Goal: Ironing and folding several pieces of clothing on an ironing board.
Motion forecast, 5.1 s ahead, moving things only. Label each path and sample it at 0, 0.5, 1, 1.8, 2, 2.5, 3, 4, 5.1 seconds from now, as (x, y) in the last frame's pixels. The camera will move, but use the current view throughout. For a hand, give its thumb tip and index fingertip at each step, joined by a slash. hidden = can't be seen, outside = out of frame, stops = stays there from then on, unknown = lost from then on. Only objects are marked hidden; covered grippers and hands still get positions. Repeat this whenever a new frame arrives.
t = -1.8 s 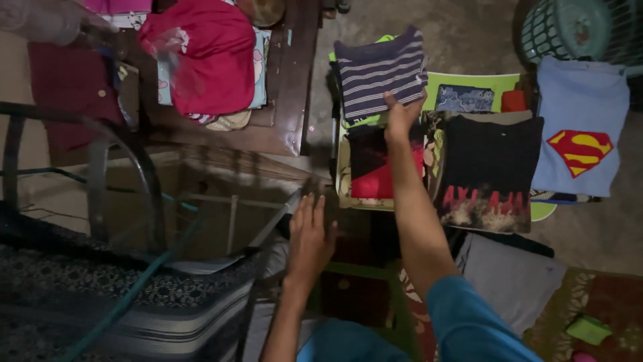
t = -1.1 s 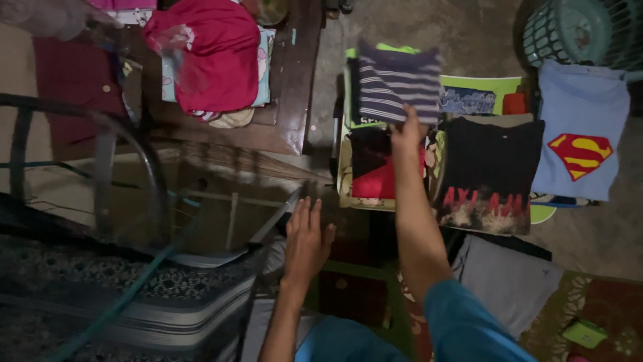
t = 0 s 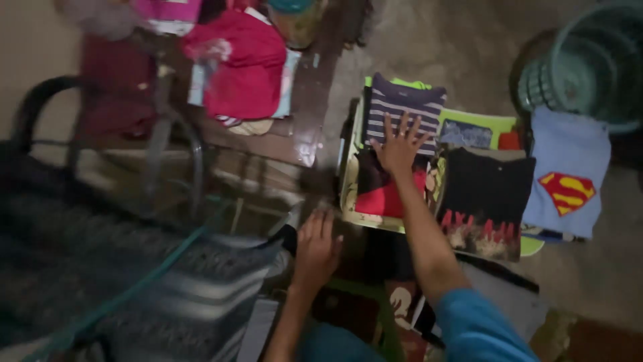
dark gray electric iron: hidden (56, 208) (54, 224) outside outside outside outside outside (23, 325)
left hand: (340, 236)/(330, 210) (318, 277)/(306, 242) outside outside outside outside outside outside outside
right hand: (368, 139)/(384, 112) (320, 219)/(315, 210) (2, 224)/outside outside outside outside outside outside (80, 266)/(48, 198)

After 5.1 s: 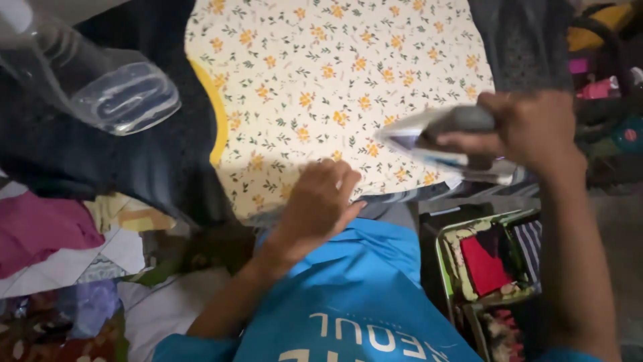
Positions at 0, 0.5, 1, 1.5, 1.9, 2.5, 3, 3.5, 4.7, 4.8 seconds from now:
cream floral long-sleeve shirt with yellow trim: (337, 96) (337, 96) (337, 96) (343, 117) (338, 116) (336, 59) (333, 60) (326, 55) (338, 62) (338, 59)
dark gray electric iron: (460, 143) (535, 76) (542, 83) (548, 89) stops
left hand: (359, 204)/(349, 175) (334, 214)/(336, 203) (270, 236)/(270, 226) (257, 246)/(265, 240) (223, 236)/(227, 227) (266, 137)/(228, 103) (210, 77)/(186, 10) (218, 116)/(195, 87) (234, 84)/(233, 75) (237, 99)/(241, 91)
right hand: (447, 143)/(489, 117) (521, 58)/(567, 43) (468, 172)/(487, 139) (494, 187)/(490, 175) (527, 167)/(521, 161) (442, 89)/(444, 67) (415, 104)/(421, 93) (332, 84)/(348, 49) (576, 11)/outside (559, 31)/(553, 21)

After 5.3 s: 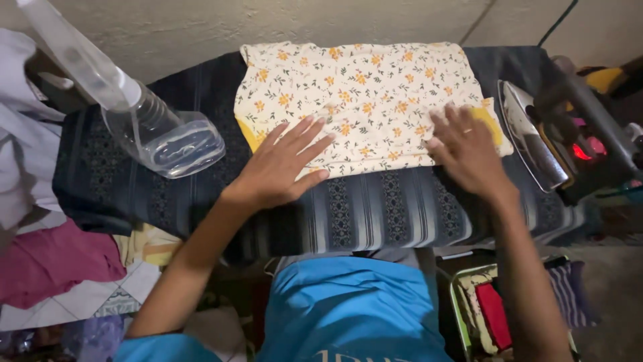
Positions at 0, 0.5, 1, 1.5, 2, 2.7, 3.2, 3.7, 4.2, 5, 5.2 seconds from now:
cream floral long-sleeve shirt with yellow trim: (367, 109) (354, 115) (357, 127) (367, 112) (371, 131) (372, 139) (362, 143) stops
dark gray electric iron: (561, 139) (561, 139) (561, 139) (561, 139) (561, 139) (561, 139) (561, 139) (561, 139) (565, 118) (351, 124) (314, 118)
left hand: (321, 176)/(324, 142) (271, 67)/(247, 58) (251, 60)/(239, 67) (257, 72)/(253, 63) (271, 124)/(257, 105) (261, 127)/(248, 99) (252, 125)/(252, 106) (246, 126)/(247, 98) (250, 120)/(243, 106) (236, 107)/(230, 84) (223, 93)/(213, 67)
right hand: (435, 142)/(441, 113) (426, 52)/(425, 47) (411, 56)/(408, 56) (481, 64)/(483, 63) (448, 139)/(449, 118) (439, 137)/(436, 125) (413, 126)/(423, 98) (529, 120)/(567, 96) (550, 90)/(564, 99) (330, 125)/(359, 101) (286, 126)/(317, 98)

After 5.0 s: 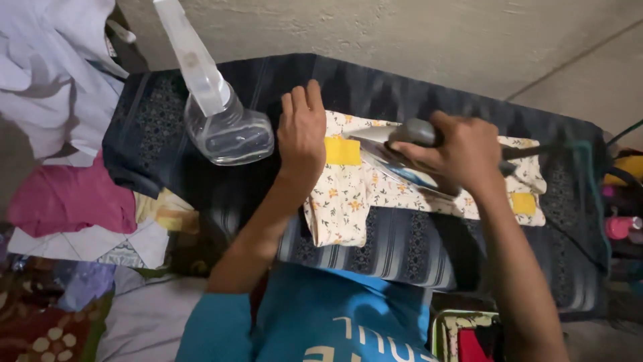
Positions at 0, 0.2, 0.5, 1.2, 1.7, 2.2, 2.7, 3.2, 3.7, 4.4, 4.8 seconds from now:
dark gray electric iron: (424, 156) (393, 143) (386, 134) (526, 165) (494, 173) (552, 162) (592, 193) (608, 205) stops
left hand: (309, 107)/(311, 85) (306, 94)/(308, 68) (317, 94)/(321, 68) (377, 150)/(373, 115) (379, 153)/(377, 114) (380, 152)/(376, 115) (371, 125)/(365, 119) (330, 109)/(345, 111) (354, 115)/(350, 123) (391, 175)/(379, 147) (390, 187)/(385, 140)
right hand: (397, 149)/(429, 131) (356, 139)/(390, 119) (344, 131)/(384, 113) (502, 150)/(539, 142) (459, 162)/(492, 153) (527, 124)/(564, 135) (568, 166)/(622, 160) (340, 176)/(351, 155) (549, 161)/(550, 167) (518, 174)/(532, 174) (570, 158)/(579, 159)

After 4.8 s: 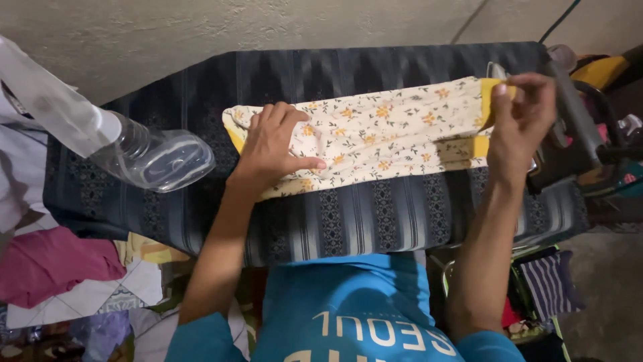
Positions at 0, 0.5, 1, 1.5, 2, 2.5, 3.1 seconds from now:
dark gray electric iron: (555, 129) (555, 129) (555, 129) (555, 129) (555, 129) (543, 121) (394, 150)
left hand: (325, 169)/(306, 121) (286, 120)/(273, 119) (282, 119)/(280, 119) (281, 96)/(278, 93) (343, 169)/(301, 111) (326, 143)/(269, 99) (229, 130)/(230, 117)
right hand: (498, 84)/(508, 83) (474, 106)/(491, 91) (481, 120)/(492, 109) (471, 100)/(484, 85) (417, 133)/(429, 104) (549, 104)/(585, 93) (398, 124)/(442, 118)

